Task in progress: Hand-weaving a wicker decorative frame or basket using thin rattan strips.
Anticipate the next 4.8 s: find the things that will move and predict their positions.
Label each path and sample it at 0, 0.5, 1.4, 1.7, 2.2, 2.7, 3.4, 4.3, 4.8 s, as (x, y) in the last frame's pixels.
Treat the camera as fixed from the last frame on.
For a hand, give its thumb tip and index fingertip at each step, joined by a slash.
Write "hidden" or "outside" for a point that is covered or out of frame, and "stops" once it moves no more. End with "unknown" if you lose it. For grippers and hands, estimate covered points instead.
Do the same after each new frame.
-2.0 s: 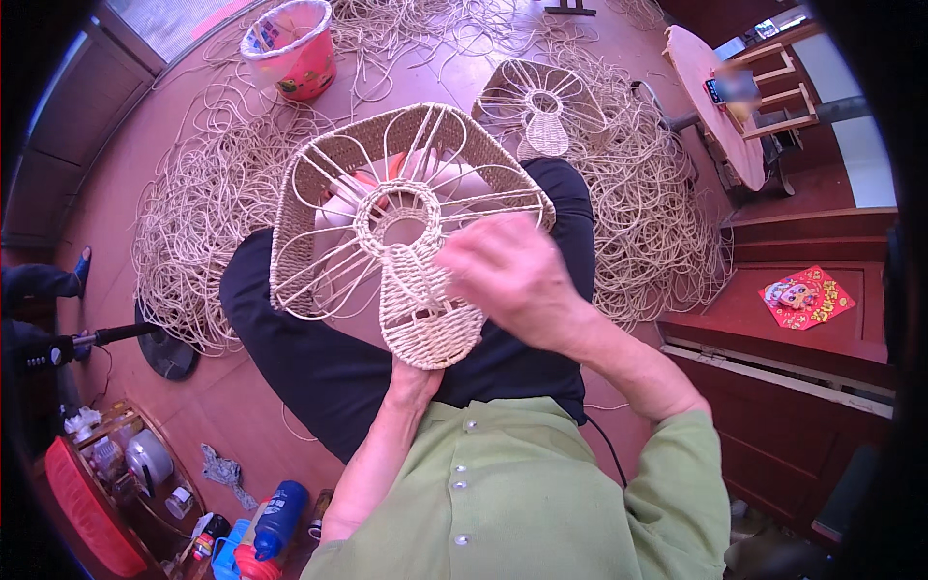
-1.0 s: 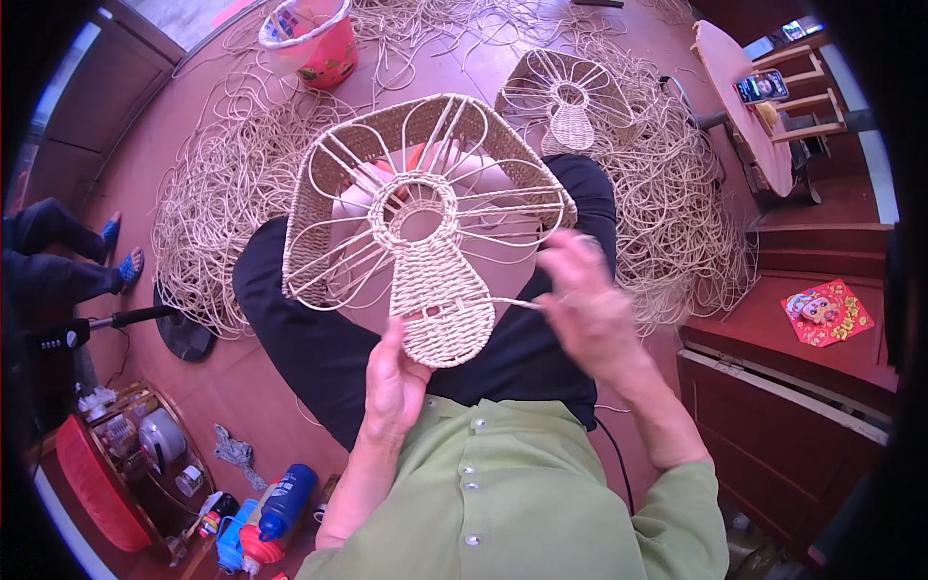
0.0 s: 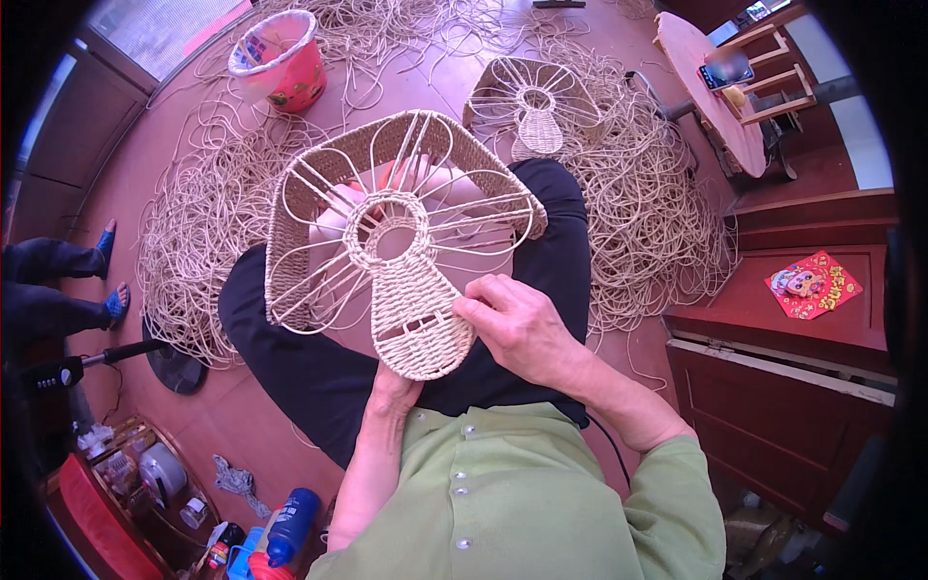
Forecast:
thin rattan weaving strand: (454, 310) (441, 311) (529, 277) (451, 307) (451, 314) (475, 268) (409, 309) (408, 323) (389, 334)
left hand: (411, 332)/(420, 310) (403, 314)/(428, 296) (427, 322)/(441, 304) (403, 323)/(422, 301) (406, 307)/(424, 283) (398, 327)/(424, 301) (405, 324)/(423, 302) (400, 317)/(421, 297) (402, 342)/(406, 323)
right hand: (479, 319)/(467, 306) (467, 322)/(465, 311) (562, 212)/(569, 202) (467, 314)/(466, 302) (466, 315)/(471, 311) (479, 279)/(466, 273) (453, 330)/(440, 317) (423, 324)/(421, 312) (415, 350)/(390, 330)

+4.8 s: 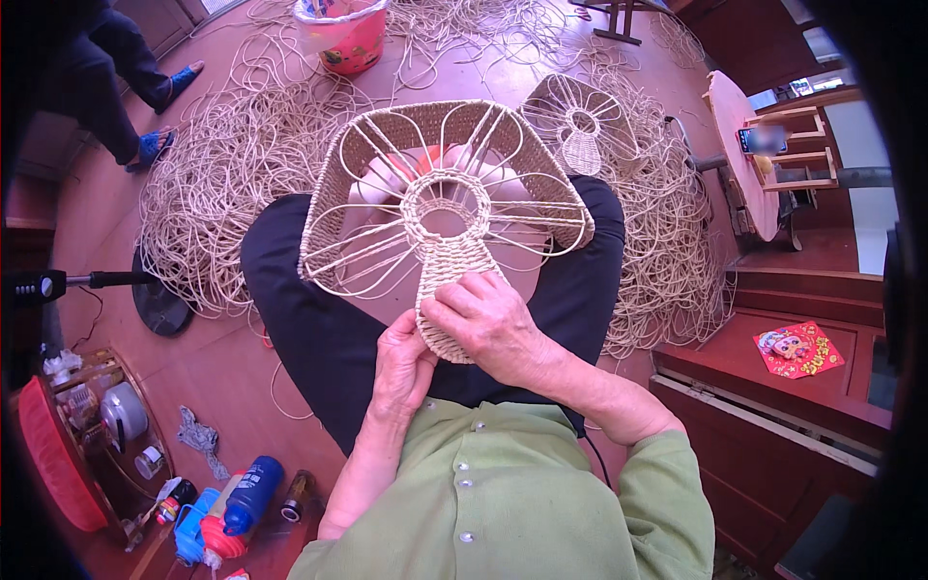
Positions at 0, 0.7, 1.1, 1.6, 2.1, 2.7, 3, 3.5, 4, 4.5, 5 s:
woven wicker basket frame: (448, 239) (449, 239) (445, 240) (446, 240) (443, 219) (450, 241) (450, 240) (447, 236) (440, 243) (448, 240) (449, 242)
thin rattan weaving strand: (422, 312) (366, 339) (351, 333) (346, 333) (455, 210) (389, 316) (438, 322) (312, 307) (296, 313) (423, 280) (417, 290)
left hand: (429, 322)/(436, 305) (293, 347)/(298, 341) (252, 317)/(257, 310) (242, 318)/(248, 315) (360, 302)/(364, 286) (416, 324)/(439, 304) (427, 324)/(439, 303) (295, 316)/(298, 305) (419, 331)/(426, 317) (414, 321)/(437, 296) (428, 323)/(448, 294)
right hand: (448, 332)/(431, 306) (528, 294)/(525, 273) (510, 315)/(499, 302) (515, 317)/(521, 289) (459, 239)/(441, 254) (460, 325)/(449, 309) (460, 335)/(447, 315) (382, 318)/(378, 305) (350, 290)/(369, 311) (471, 300)/(464, 280) (459, 311)/(456, 295)

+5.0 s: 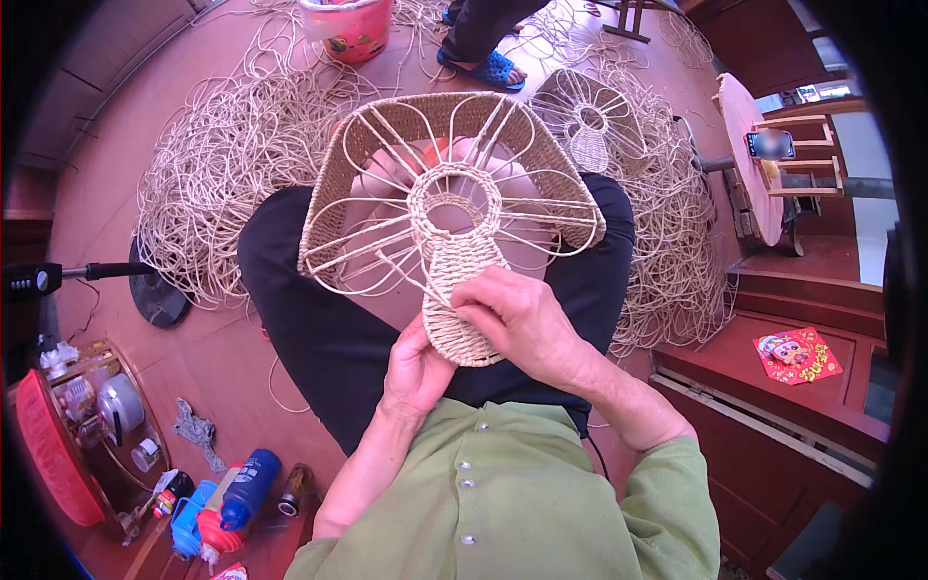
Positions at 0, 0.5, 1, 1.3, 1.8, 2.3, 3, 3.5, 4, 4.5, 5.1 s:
thin rattan weaving strand: (423, 287) (401, 306) (402, 308) (420, 313) (424, 311) (413, 312) (434, 307) (439, 302) (511, 291) (561, 301) (544, 296)
left hand: (432, 320)/(453, 290) (443, 317)/(450, 293) (430, 316)/(437, 295) (431, 305)/(449, 288) (438, 315)/(446, 293) (437, 320)/(442, 296) (437, 300)/(454, 285) (432, 306)/(450, 284) (401, 302)/(448, 292) (429, 318)/(445, 303) (459, 331)/(450, 304)
right hand: (466, 309)/(463, 293) (467, 329)/(461, 307) (456, 326)/(438, 307) (496, 291)/(494, 277) (475, 310)/(470, 284) (461, 302)/(458, 288) (476, 321)/(479, 307) (473, 308)/(477, 293) (531, 293)/(541, 266) (589, 284)/(576, 318) (570, 300)/(589, 295)

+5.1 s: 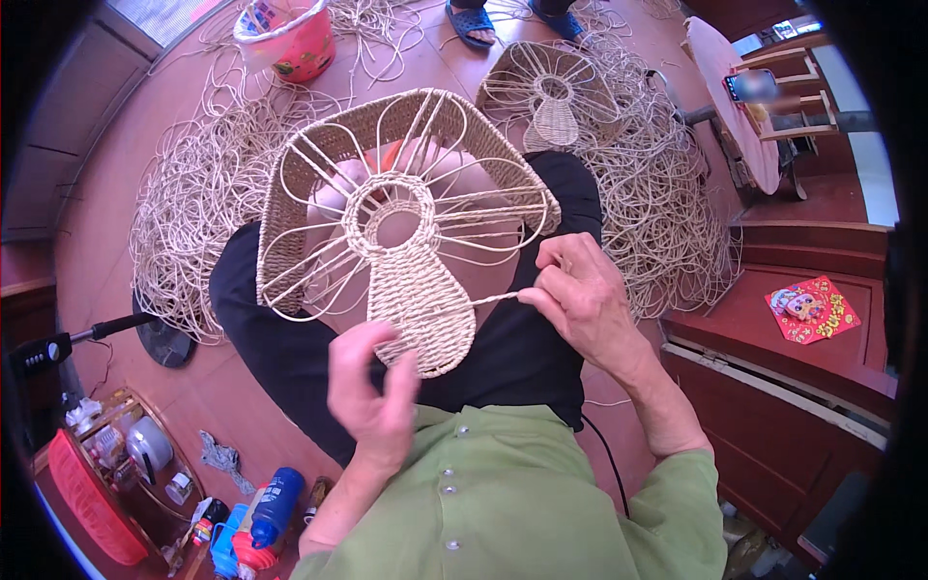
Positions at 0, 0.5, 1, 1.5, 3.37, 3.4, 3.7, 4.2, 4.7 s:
woven wicker basket frame: (399, 248) (399, 248) (399, 248) (399, 248) (392, 240) (389, 244) (380, 266) (383, 276) (387, 264)
thin rattan weaving strand: (497, 297) (521, 323) (529, 328) (527, 337) (460, 324) (467, 329) (469, 353) (491, 330) (433, 370)
left hand: (409, 349)/(391, 326) (500, 326)/(508, 312) (516, 339)/(516, 328) (520, 345)/(523, 328) (391, 319)/(411, 296) (396, 330)/(414, 304) (401, 365)/(416, 335) (402, 397)/(420, 336) (376, 352)/(423, 318)
right hand: (528, 297)/(548, 288) (523, 332)/(508, 290) (533, 337)/(526, 329) (541, 346)/(545, 335) (496, 331)/(515, 328) (500, 339)/(519, 337) (502, 357)/(519, 354) (520, 330)/(512, 325) (456, 361)/(452, 356)

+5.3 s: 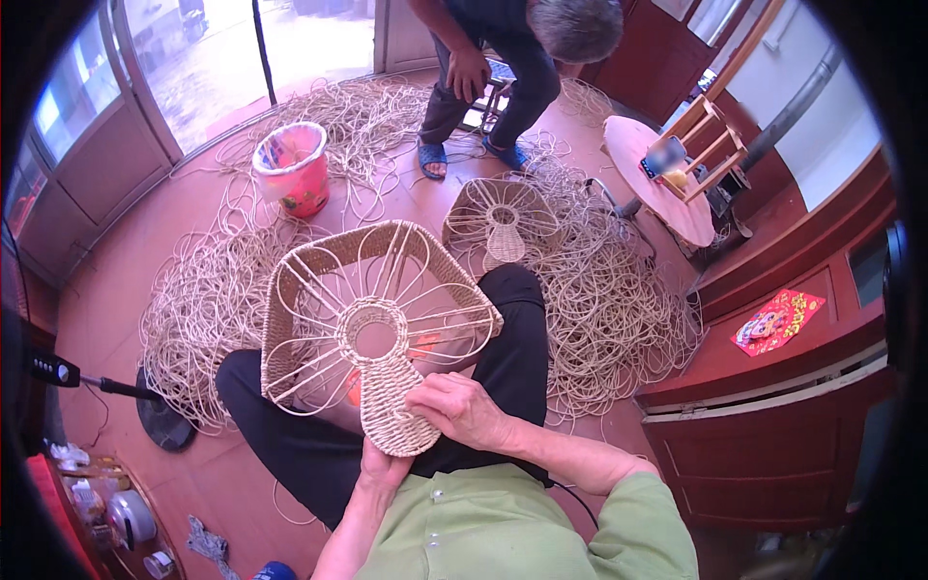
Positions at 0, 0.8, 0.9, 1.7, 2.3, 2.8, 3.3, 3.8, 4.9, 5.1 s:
thin rattan weaving strand: (407, 409) (399, 402) (402, 406) (409, 409) (413, 407) (410, 406) (441, 375) (442, 394) (461, 369) (460, 388)
left hand: (381, 409)/(401, 392) (383, 408)/(384, 386) (382, 408)/(381, 385) (391, 416)/(392, 391) (386, 405)/(405, 388) (404, 401)/(414, 381) (353, 411)/(382, 394) (375, 427)/(386, 413) (384, 404)/(429, 401) (380, 406)/(426, 400)
right hand: (415, 412)/(414, 402) (412, 413)/(400, 393) (417, 396)/(411, 374) (428, 411)/(430, 401) (428, 409)/(430, 399) (426, 406)/(431, 393) (503, 349)/(508, 337) (468, 391)/(460, 382) (467, 418)/(464, 403) (471, 424)/(470, 414)

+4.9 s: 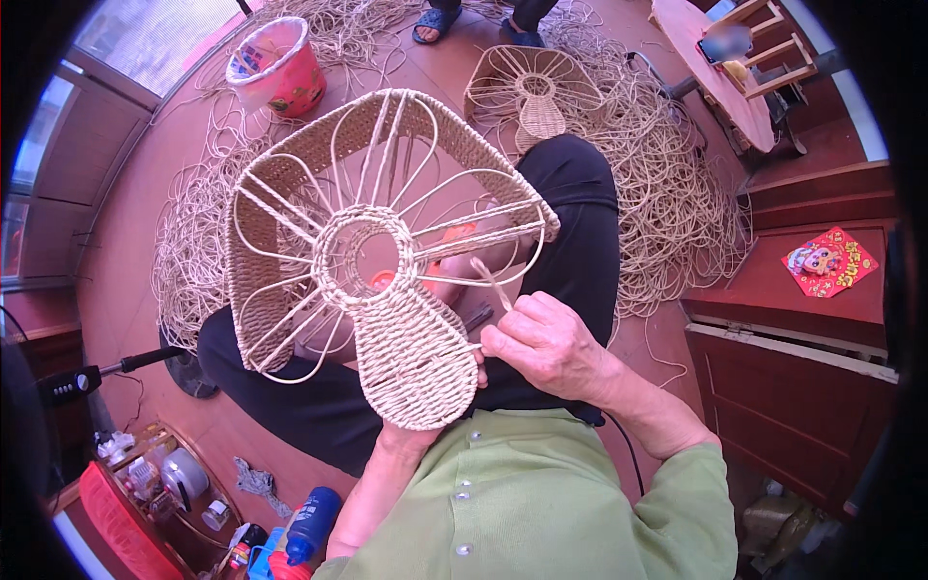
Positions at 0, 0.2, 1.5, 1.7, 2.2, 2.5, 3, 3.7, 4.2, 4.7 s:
thin rattan weaving strand: (493, 290) (493, 316) (453, 339) (453, 316) (450, 324) (447, 330) (472, 347) (480, 319) (525, 317) (516, 316)
left hand: (400, 340)/(455, 330) (395, 347)/(452, 331) (396, 352)/(423, 322) (398, 344)/(425, 320) (419, 335)/(433, 304) (386, 342)/(414, 312) (330, 364)/(400, 307) (475, 337)/(475, 313) (478, 320)/(489, 307) (477, 314)/(491, 301)
right hand: (502, 356)/(498, 339) (507, 364)/(506, 353) (479, 370)/(463, 349) (475, 365)/(463, 343) (462, 352)/(460, 332) (459, 338)/(453, 323) (490, 340)/(501, 313) (501, 295)/(499, 310) (554, 332)/(540, 289) (547, 302)/(530, 299)

